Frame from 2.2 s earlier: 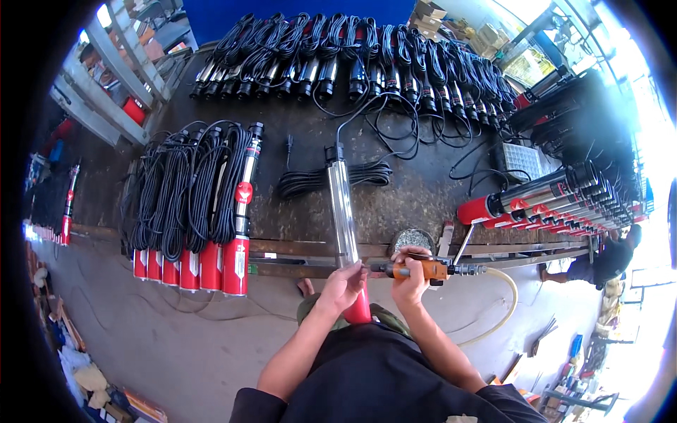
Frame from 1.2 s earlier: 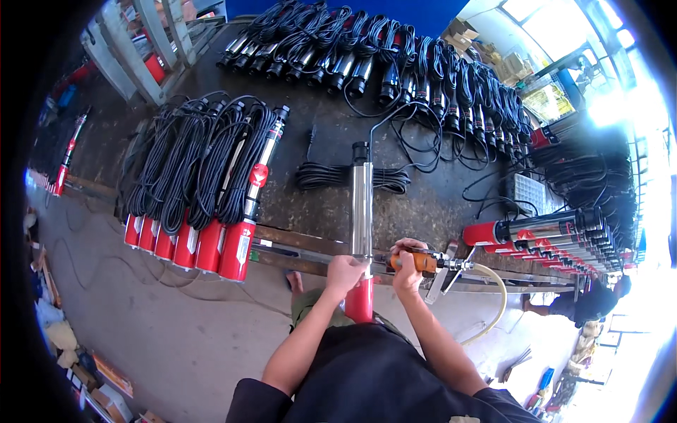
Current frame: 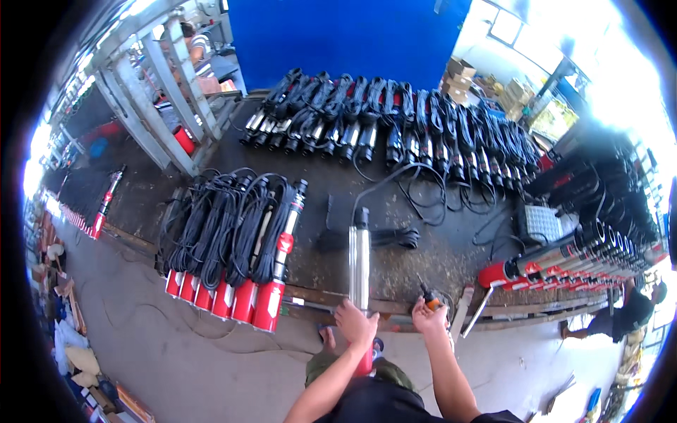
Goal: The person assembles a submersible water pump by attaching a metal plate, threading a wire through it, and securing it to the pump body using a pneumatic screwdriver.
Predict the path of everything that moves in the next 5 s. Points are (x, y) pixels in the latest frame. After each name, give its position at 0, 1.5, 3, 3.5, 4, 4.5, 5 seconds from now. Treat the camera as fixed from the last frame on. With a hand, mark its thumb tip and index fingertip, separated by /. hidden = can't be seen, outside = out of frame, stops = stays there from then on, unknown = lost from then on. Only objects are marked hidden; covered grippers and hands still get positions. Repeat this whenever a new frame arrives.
steel submersible pump with red base: (360, 280) (306, 249) stops
coiled black power cable: (370, 239) (304, 213) (303, 234) stops
steel submersible pump with red base: (534, 262) (534, 262) (547, 256) (541, 289) (442, 306) (389, 329) (355, 308)
coiled black power cable: hidden hidden (580, 157) (580, 157) (577, 143) (398, 211) (379, 243)
left hand: (375, 314)/(348, 302) (245, 269)/(243, 248) (583, 221)/(586, 212) (592, 279)/(595, 251) (486, 302)/(491, 282) (396, 417)/(425, 407) (347, 387)/(357, 373)
right hand: (438, 297)/(423, 294) (319, 244)/(297, 231) (472, 314)/(487, 308) (488, 283)/(505, 277) (550, 156)/(565, 161) (448, 235)/(455, 213) (396, 194)/(399, 184)

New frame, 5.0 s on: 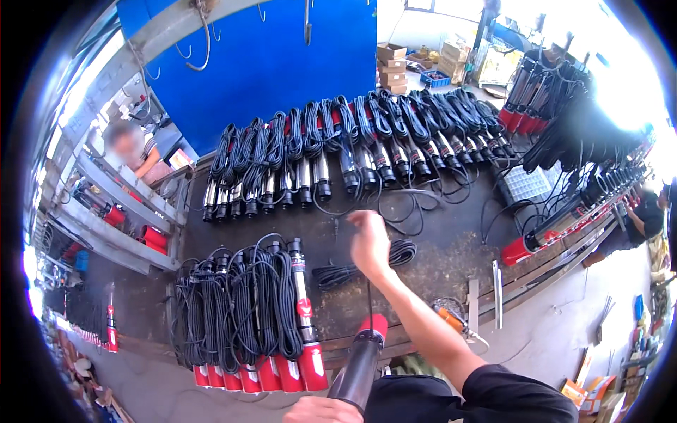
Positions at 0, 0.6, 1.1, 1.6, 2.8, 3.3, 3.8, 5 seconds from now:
steel submersible pump with red base: (358, 370) (307, 365) (348, 366) (450, 376) (400, 399) (403, 401) (404, 400) (353, 288)
thin metal plate: hidden hidden hidden hidden (505, 279) (400, 357) (402, 361) (368, 311)
left hand: outside outside/(232, 409) outside outside (377, 351)/(376, 334) (381, 364)/(384, 350) (392, 381)/(393, 359) (359, 299)/(366, 305)
right hand: (365, 230)/(364, 219) (363, 328)/(353, 326) (378, 304)/(361, 312) (419, 331)/(421, 334) (494, 294)/(493, 295) (414, 349)/(411, 334) (425, 373)/(413, 356) (370, 311)/(368, 302)

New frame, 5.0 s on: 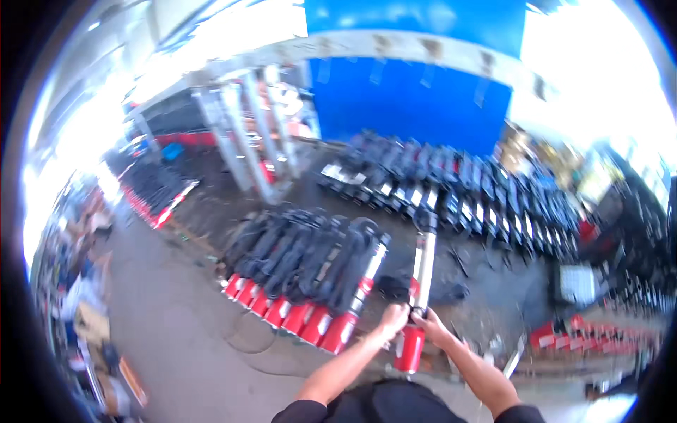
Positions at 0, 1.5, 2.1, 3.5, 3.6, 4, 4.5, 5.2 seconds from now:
steel submersible pump with red base: (420, 288) (429, 313) stops
thin metal plate: (416, 316) (417, 336) (415, 334) (419, 334) (418, 334) (418, 335) (413, 331) (420, 334)
left hand: (415, 304)/(415, 313) (411, 320)/(402, 331) (415, 333)/(406, 332) (424, 341)/(423, 336) (423, 341)/(422, 337) (422, 340)/(422, 332) (420, 337)/(413, 322) (427, 341)/(421, 331)
right hand: (419, 315)/(420, 310) (424, 334)/(421, 332) (421, 336)/(420, 337) (424, 342)/(426, 339) (422, 348)/(425, 341) (426, 356)/(426, 344) (447, 364)/(447, 365) (447, 340)/(445, 341)

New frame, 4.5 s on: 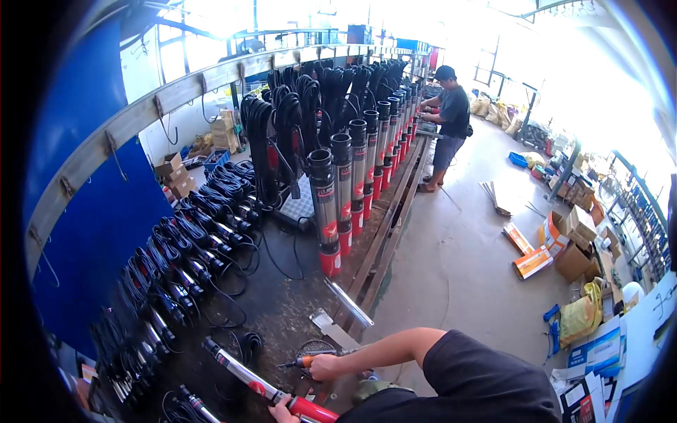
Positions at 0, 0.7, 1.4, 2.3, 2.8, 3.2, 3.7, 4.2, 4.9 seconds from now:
orange pneumatic screwdriver: (310, 362) (310, 362) (310, 362) (301, 367) (292, 364) (292, 364) (296, 369) (297, 365) (353, 338)
left hand: (288, 396)/(273, 394) (292, 393)/(282, 392) (291, 395)/(281, 392) (293, 394)/(282, 391) (292, 394)/(283, 391) (291, 393)/(281, 393) (293, 392)/(281, 392) (292, 392)/(279, 395) (332, 349)/(327, 353)
right hand: (324, 373)/(325, 373) (292, 378)/(294, 378) (288, 380)/(292, 382) (284, 369)/(278, 348) (280, 370)/(278, 364) (279, 371)/(279, 364) (284, 377)/(282, 370) (282, 373)/(281, 367) (333, 336)/(333, 329)

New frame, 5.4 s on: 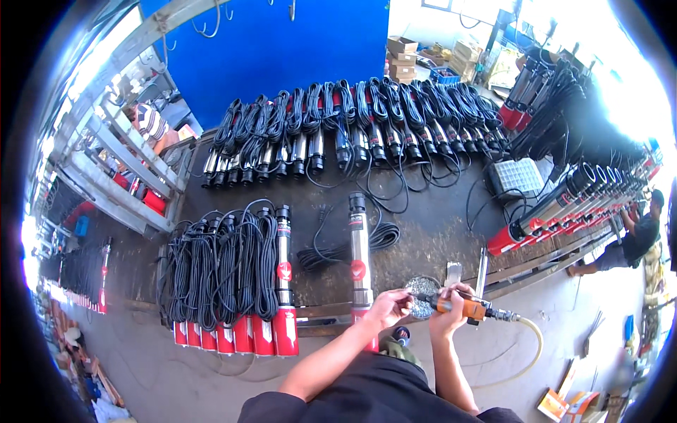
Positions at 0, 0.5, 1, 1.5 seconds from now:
orange pneumatic screwdriver: (469, 309) (442, 317) (410, 314) (414, 301)
left hand: (405, 290)/(410, 293) (378, 303)/(380, 306) (363, 303)/(363, 306) (349, 295)/(348, 299)
right hand: (455, 294)/(461, 288) (428, 304)/(433, 298) (393, 304)/(397, 297) (391, 297)/(391, 297)

